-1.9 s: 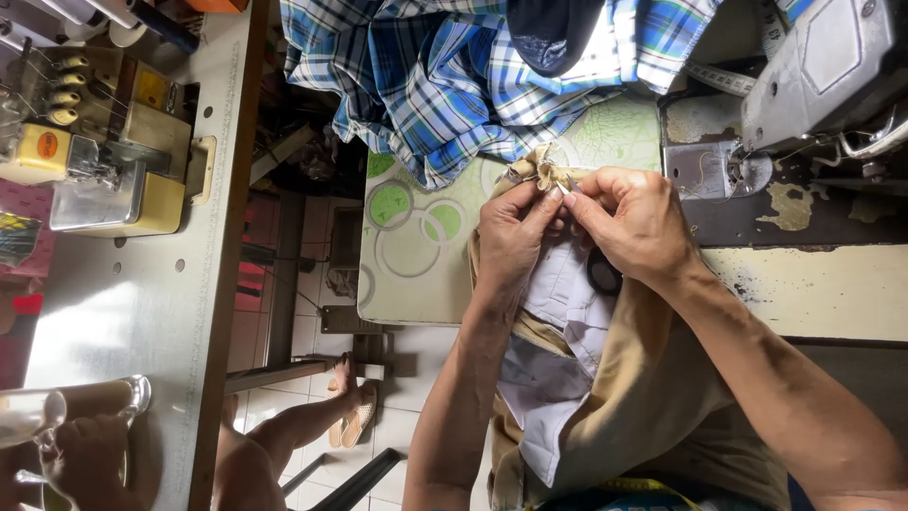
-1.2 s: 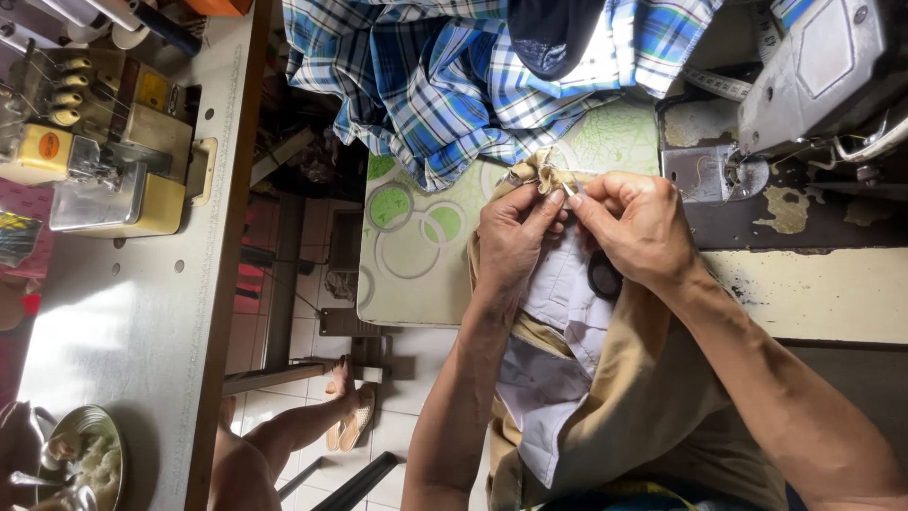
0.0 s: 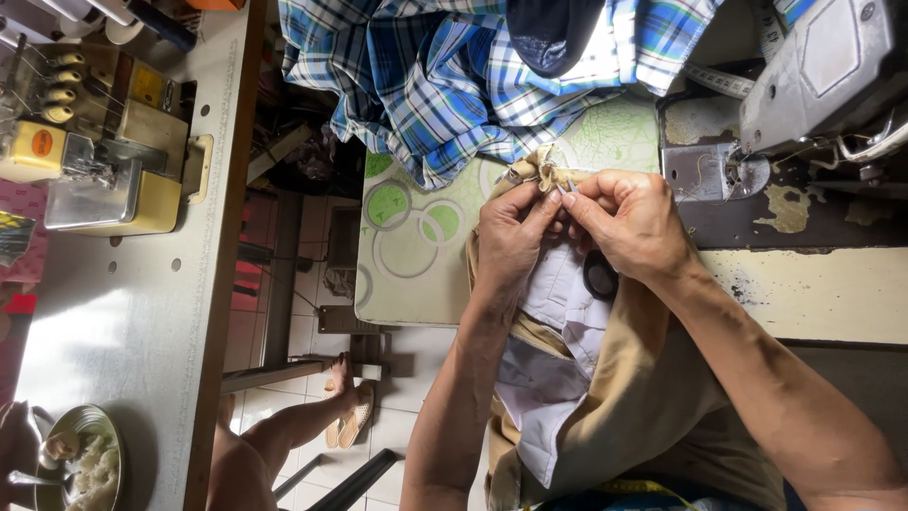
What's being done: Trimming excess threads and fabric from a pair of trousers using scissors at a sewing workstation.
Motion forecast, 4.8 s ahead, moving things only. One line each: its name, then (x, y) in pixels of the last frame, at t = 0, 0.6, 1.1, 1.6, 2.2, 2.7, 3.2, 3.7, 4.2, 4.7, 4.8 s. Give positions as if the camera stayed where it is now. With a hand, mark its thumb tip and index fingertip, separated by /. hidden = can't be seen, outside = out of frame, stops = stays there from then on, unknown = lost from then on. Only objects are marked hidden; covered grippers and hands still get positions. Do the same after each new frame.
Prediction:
khaki trousers with white lining: (589, 349) (590, 348) (588, 346) (594, 345) (591, 320) (593, 325) (590, 321) (589, 327) stops
black-handled scissors: (594, 254) (595, 253) (603, 254) (607, 205) (612, 145) (643, 175) (624, 187) (604, 200) (603, 215) (603, 228) (604, 227)
left hand: (562, 190)/(566, 201) (561, 187)/(565, 198) (562, 184)/(564, 197) (555, 188)/(563, 181) (571, 150)/(574, 151) (576, 169)/(577, 157) (560, 161)/(580, 146) (572, 169)/(577, 160) (574, 166)/(571, 164) (571, 160)/(570, 162) (571, 159)/(571, 162)
right hand: (566, 200)/(562, 211) (565, 198)/(560, 212) (572, 182)/(563, 209) (576, 209)/(596, 181) (611, 130)/(616, 136) (587, 148)/(598, 163) (627, 155)/(631, 201) (591, 165)/(598, 188) (579, 159)/(594, 178) stops

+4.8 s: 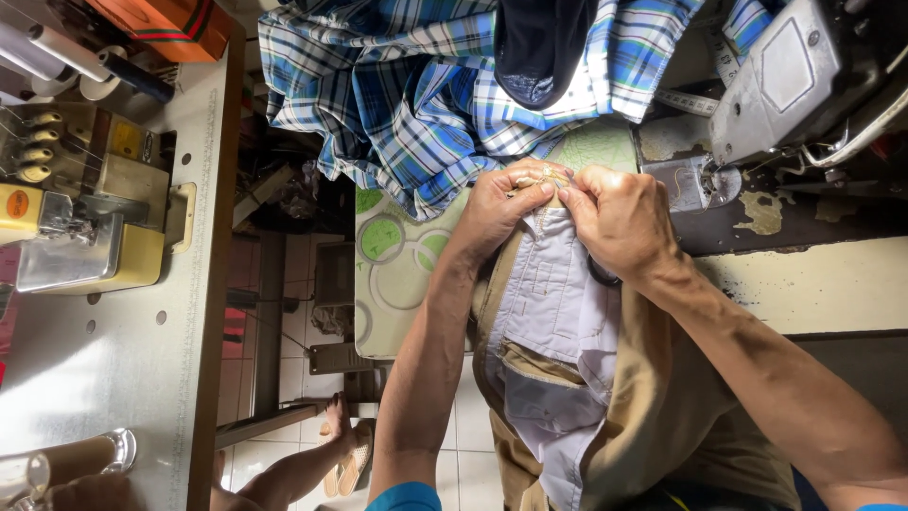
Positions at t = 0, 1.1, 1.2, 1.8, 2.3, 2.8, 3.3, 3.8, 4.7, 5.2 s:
black-handled scissors: (597, 251) (604, 261) (604, 260) (612, 251) (604, 260) (613, 239) (606, 260) (614, 239) (602, 258) (603, 254)
right hand: (568, 188)/(578, 204) (572, 191)/(585, 207) (572, 192)/(585, 206) (578, 188)/(587, 213) (569, 193)/(583, 211) (589, 171)/(596, 197) (574, 194)/(585, 211) (593, 175)/(597, 203) (573, 190)/(581, 210) (573, 193)/(569, 211)

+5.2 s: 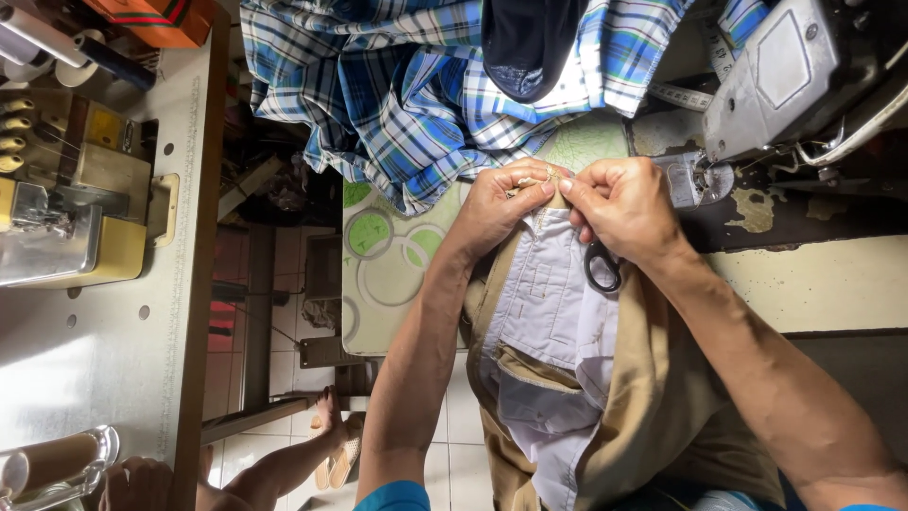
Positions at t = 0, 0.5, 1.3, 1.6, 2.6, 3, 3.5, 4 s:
black-handled scissors: (596, 247) (591, 255) (596, 260) (605, 250) (629, 238) (619, 249) (622, 246) (625, 243)
right hand: (567, 185)/(562, 203) (565, 180)/(582, 206) (563, 182)/(578, 212) (564, 173)/(570, 213) (598, 176)/(594, 208) (578, 194)/(580, 210) (567, 189)/(592, 209) (589, 190)/(594, 212)

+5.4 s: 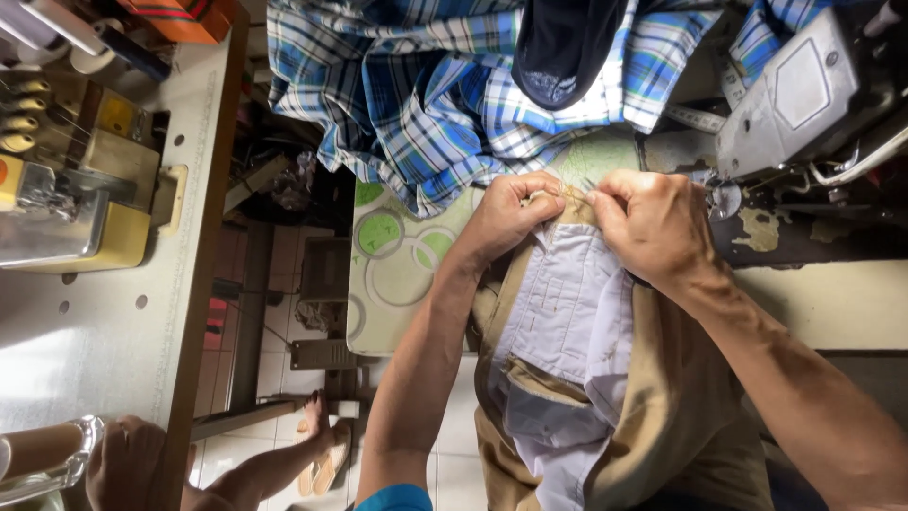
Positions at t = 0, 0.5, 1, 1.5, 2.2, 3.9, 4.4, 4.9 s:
khaki trousers with white lining: (596, 361) (596, 360) (595, 360) (594, 361) (597, 359) (550, 326) (509, 327) (557, 307)
black-handled scissors: (623, 247) (615, 241) (621, 269) (616, 269) (613, 266) hidden hidden hidden
left hand: (562, 205)/(568, 207) (566, 206)/(571, 205) (573, 207)/(570, 209) (575, 208)/(569, 209) (575, 208)/(566, 209) (564, 228)/(576, 225) (488, 233)/(498, 220) (466, 186)/(470, 171)
right hand: (595, 195)/(597, 209) (593, 193)/(599, 208) (598, 212)/(601, 226) stops

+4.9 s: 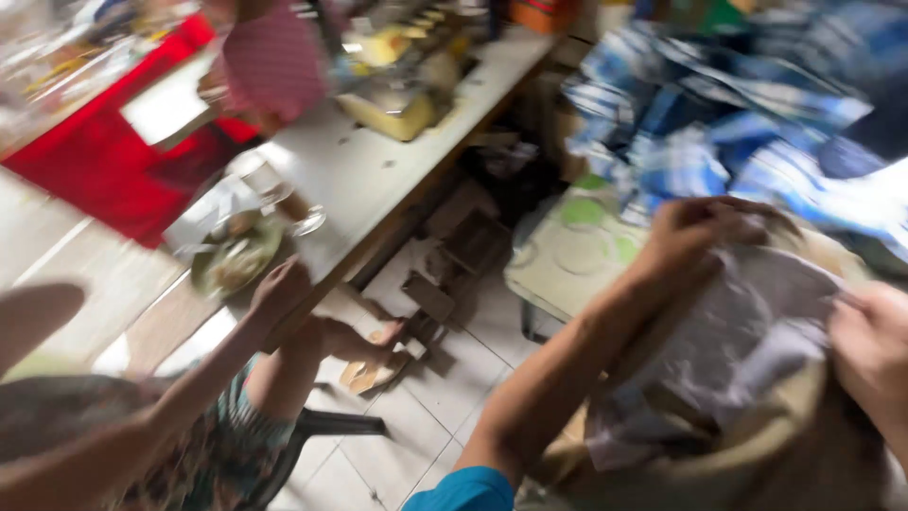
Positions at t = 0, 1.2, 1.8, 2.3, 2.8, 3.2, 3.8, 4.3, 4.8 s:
khaki trousers with white lining: (738, 376) (730, 405) (728, 388) (733, 388) (733, 390) (734, 391) (735, 392) (735, 398) (739, 407)
black-handled scissors: hidden (828, 357) (804, 310) (806, 308) (807, 305) (808, 303) (806, 319) (800, 320) (833, 315)
left hand: (737, 225)/(748, 216) (783, 222)/(786, 221) (778, 221)/(775, 231) (776, 219)/(771, 233) (780, 223)/(776, 236) (781, 225)/(777, 238) (793, 238)/(789, 236) (796, 241)/(791, 239) (798, 251)/(799, 246)
right hand: (836, 304)/(864, 335) (845, 277)/(813, 293) (811, 246)/(798, 263) (801, 248)/(796, 266) (803, 242)/(796, 265) (824, 233)/(808, 253) (808, 248)/(798, 268) (808, 249)/(802, 268) (861, 247)/(845, 264)

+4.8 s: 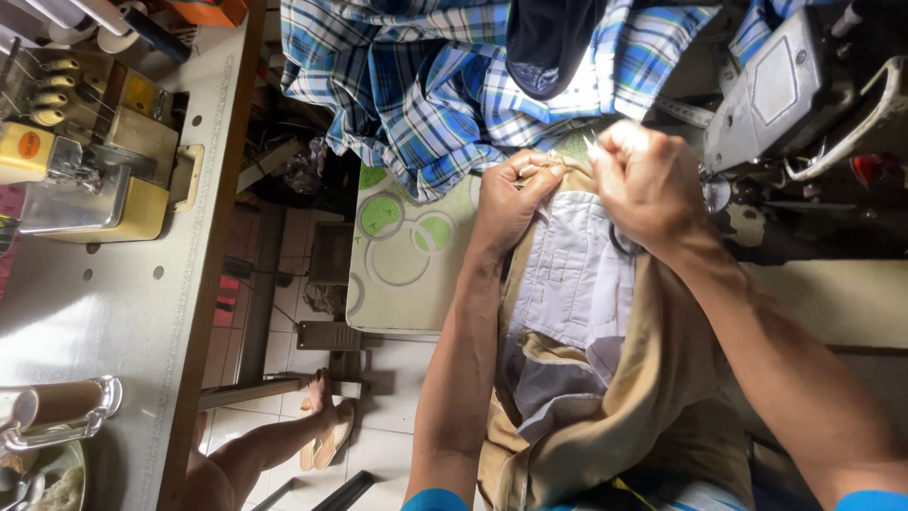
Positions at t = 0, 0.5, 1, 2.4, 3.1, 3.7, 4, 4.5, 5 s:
khaki trousers with white lining: (599, 338) (590, 363) (600, 388) (580, 338) (582, 341) stops
black-handled scissors: (616, 216) (641, 251) (655, 249) (588, 237) (580, 238) (579, 239) (582, 243) (584, 248) (590, 254)
left hand: (562, 174)/(561, 169) (536, 191)/(531, 164) (557, 203)/(558, 227) (532, 184)/(535, 179) (536, 187)/(538, 180) (538, 187)/(535, 178) (538, 191)/(539, 183) (543, 191)/(545, 184) (540, 192)/(544, 188)
right hand: (601, 148)/(599, 167) (575, 193)/(573, 183) (581, 245)/(563, 227) (549, 191)/(550, 203) (549, 184)/(549, 198) (554, 192)/(549, 204) (553, 192)/(551, 207) (551, 184)/(555, 198) (546, 208)/(550, 220)

